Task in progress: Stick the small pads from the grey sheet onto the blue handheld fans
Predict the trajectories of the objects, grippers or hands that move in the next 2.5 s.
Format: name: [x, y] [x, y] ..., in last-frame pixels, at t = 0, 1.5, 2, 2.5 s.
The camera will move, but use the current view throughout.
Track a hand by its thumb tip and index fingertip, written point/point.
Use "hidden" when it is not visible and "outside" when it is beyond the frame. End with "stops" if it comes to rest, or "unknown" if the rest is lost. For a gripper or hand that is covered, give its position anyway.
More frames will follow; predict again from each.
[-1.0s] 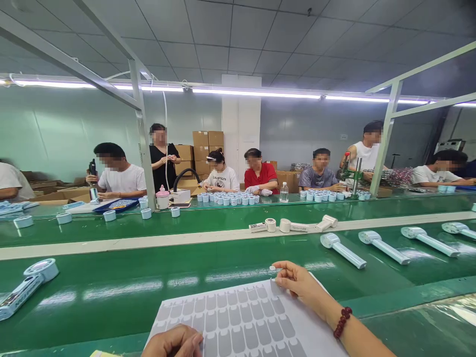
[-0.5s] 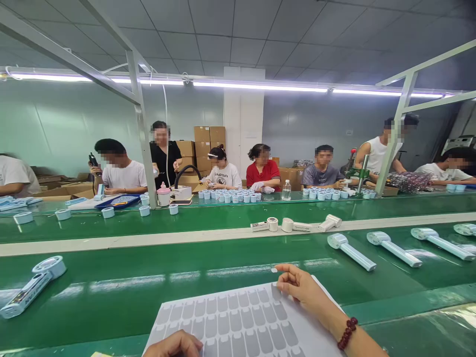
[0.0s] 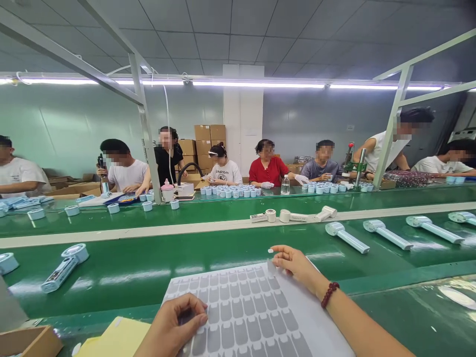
light blue handheld fan: [65, 267] hidden hidden [219, 353]
small grey pad: [272, 268] [272, 265] [268, 291] hidden
right hand: [270, 254]/[269, 254] [270, 259]/[271, 254] [268, 290]/[266, 264] outside/[262, 339]

